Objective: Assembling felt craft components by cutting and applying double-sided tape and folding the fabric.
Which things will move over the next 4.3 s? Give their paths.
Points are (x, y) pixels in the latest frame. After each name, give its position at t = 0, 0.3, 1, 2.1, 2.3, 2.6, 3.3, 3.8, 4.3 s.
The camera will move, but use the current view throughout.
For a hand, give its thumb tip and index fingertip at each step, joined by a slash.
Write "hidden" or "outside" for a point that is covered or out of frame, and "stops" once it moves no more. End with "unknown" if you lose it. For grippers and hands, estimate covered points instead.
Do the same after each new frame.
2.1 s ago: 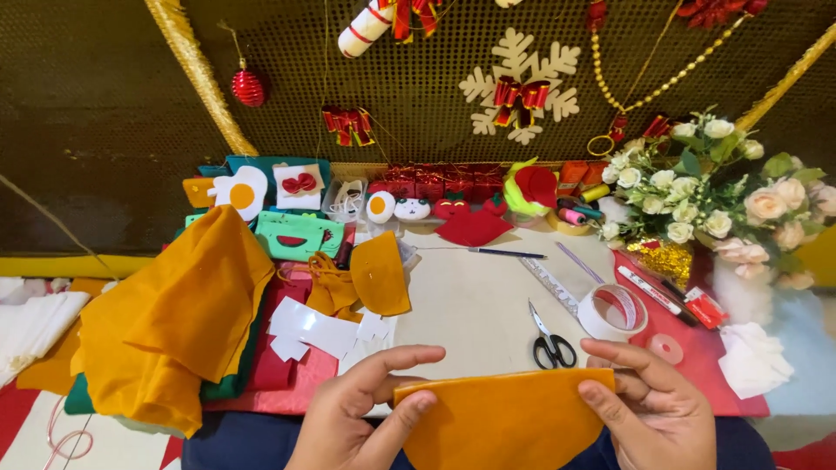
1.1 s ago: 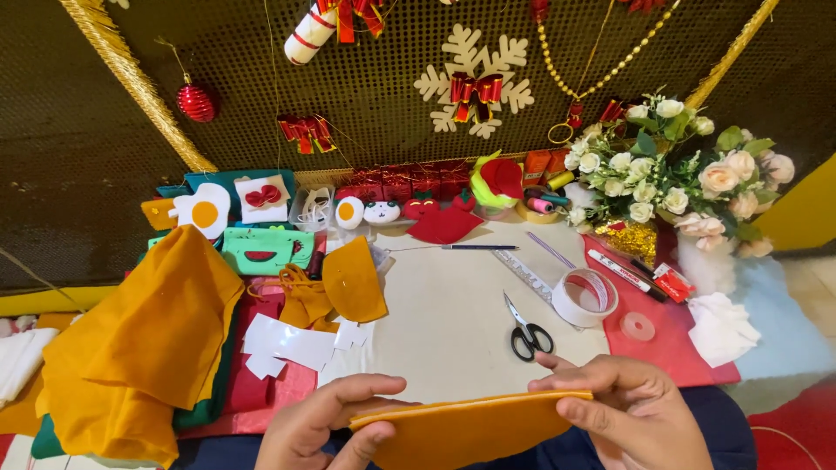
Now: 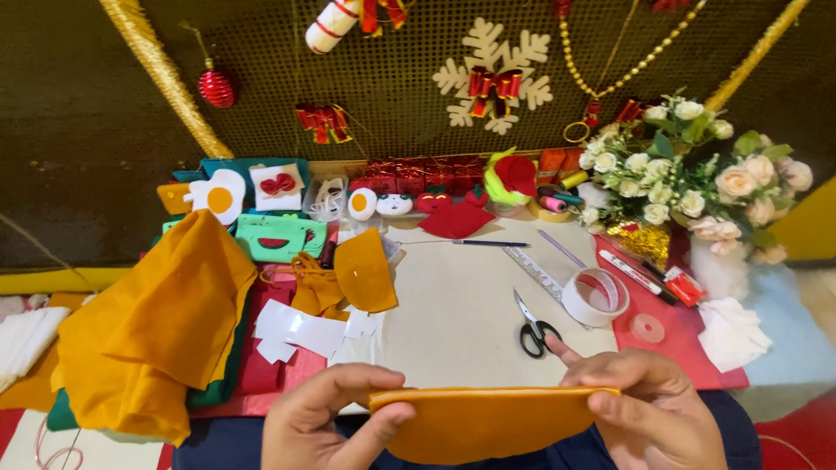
folded orange felt semicircle: (491, 420) (495, 418) (502, 419) (450, 338) (449, 335) (447, 337) (439, 332) stops
left hand: (410, 404)/(397, 378) (418, 407)/(396, 376) (419, 408)/(412, 394) (415, 360)/(430, 338) (419, 359)/(429, 335) (414, 356)/(429, 340) (418, 376)/(431, 293) (416, 372)/(431, 293) (416, 373)/(428, 301)
right hand: (596, 400)/(607, 383) (601, 384)/(601, 371) (599, 379)/(597, 369) (439, 292)/(442, 295) (431, 289)/(432, 284) (434, 289)/(436, 293) (438, 346)/(435, 289) (442, 317)/(443, 273) (443, 291)/(448, 292)

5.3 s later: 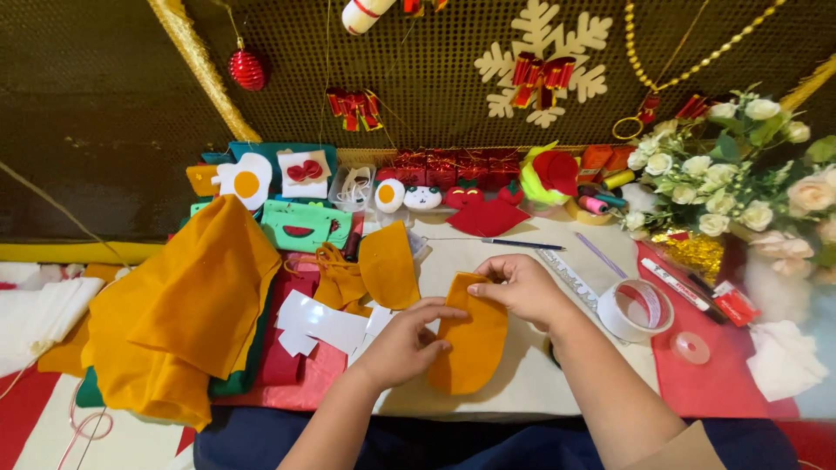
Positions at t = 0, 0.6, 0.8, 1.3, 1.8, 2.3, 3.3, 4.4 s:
folded orange felt semicircle: (470, 336) (442, 350) (438, 349) (438, 352) (440, 351) (439, 344) (458, 335) (493, 341)
white double-sided tape roll: (636, 309) (628, 304) (633, 308) (664, 276) (629, 298) stops
left hand: (444, 342)/(468, 318) (421, 362)/(432, 327) (419, 361)/(429, 325) (421, 364)/(431, 328) (422, 365)/(432, 329) (419, 358)/(426, 319) (435, 360)/(442, 312) (449, 384)/(461, 370)
right hand: (467, 288)/(469, 289) (609, 330)/(624, 304) (635, 335)/(638, 320) (656, 315)/(661, 299) (546, 316)/(554, 306) (547, 313)/(549, 318) (533, 343)/(532, 355) (462, 386)/(470, 402)

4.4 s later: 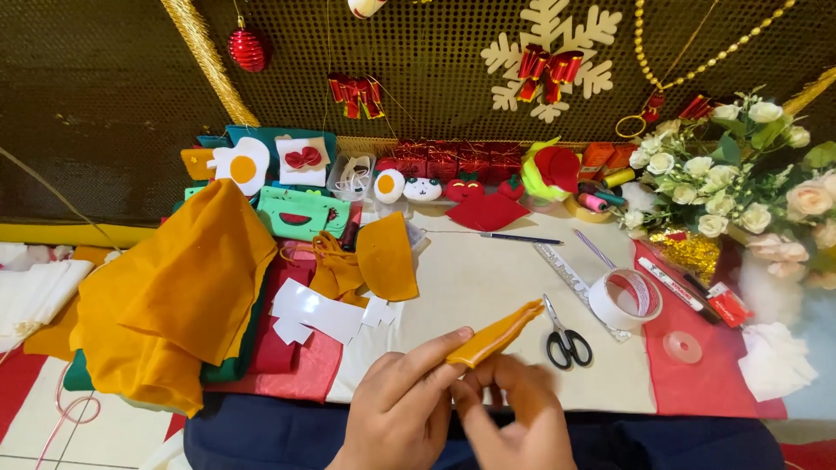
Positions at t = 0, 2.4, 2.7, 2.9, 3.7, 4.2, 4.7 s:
folded orange felt semicircle: (494, 337) hidden (439, 301) (443, 288) (552, 378) (544, 376) (556, 392)
small sewing pin: hidden hidden hidden (438, 325) (520, 446) hidden hidden
right hand: (460, 381)/(468, 398) (424, 173)/(430, 178) (432, 197)/(430, 195) (459, 364)/(450, 345) outside/(526, 462) (507, 440)/(513, 452) (505, 427)/(507, 402)

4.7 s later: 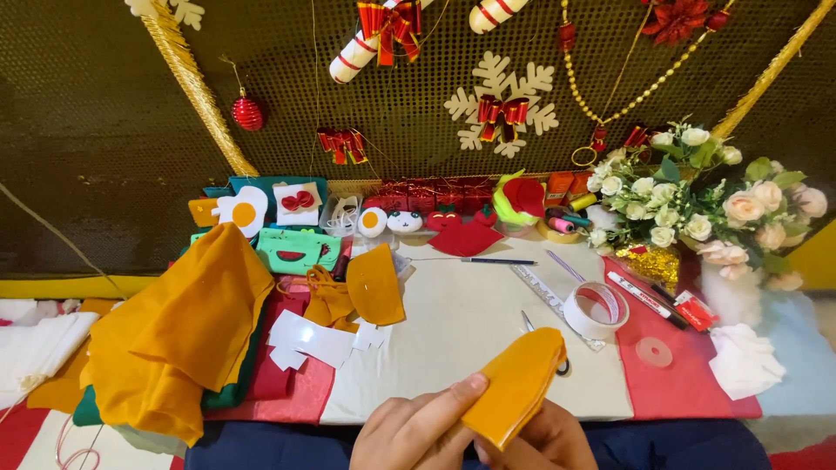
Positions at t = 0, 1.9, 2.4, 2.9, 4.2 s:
folded orange felt semicircle: (516, 385) (534, 407) (485, 370) (488, 358) (519, 387)
left hand: (475, 403)/(475, 383) (495, 451)/(504, 387) (450, 401)/(467, 359) (458, 398)/(469, 353) (479, 447)/(490, 368)

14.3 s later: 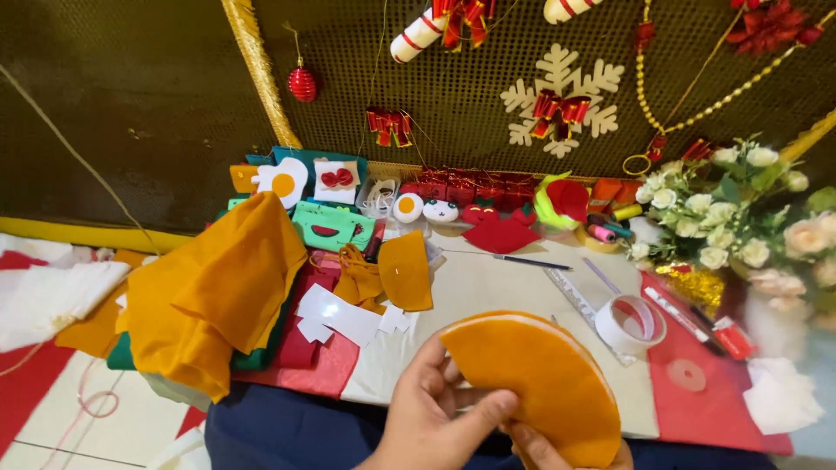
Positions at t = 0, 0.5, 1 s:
folded orange felt semicircle: (538, 386) (512, 379) (505, 392)
small sewing pin: hidden (495, 418) (484, 443)
left hand: (506, 394)/(490, 329) (468, 359)/(464, 338) (470, 360)/(466, 356)
right hand: (518, 423)/(543, 396) (532, 418)/(538, 404) (543, 436)/(545, 394)

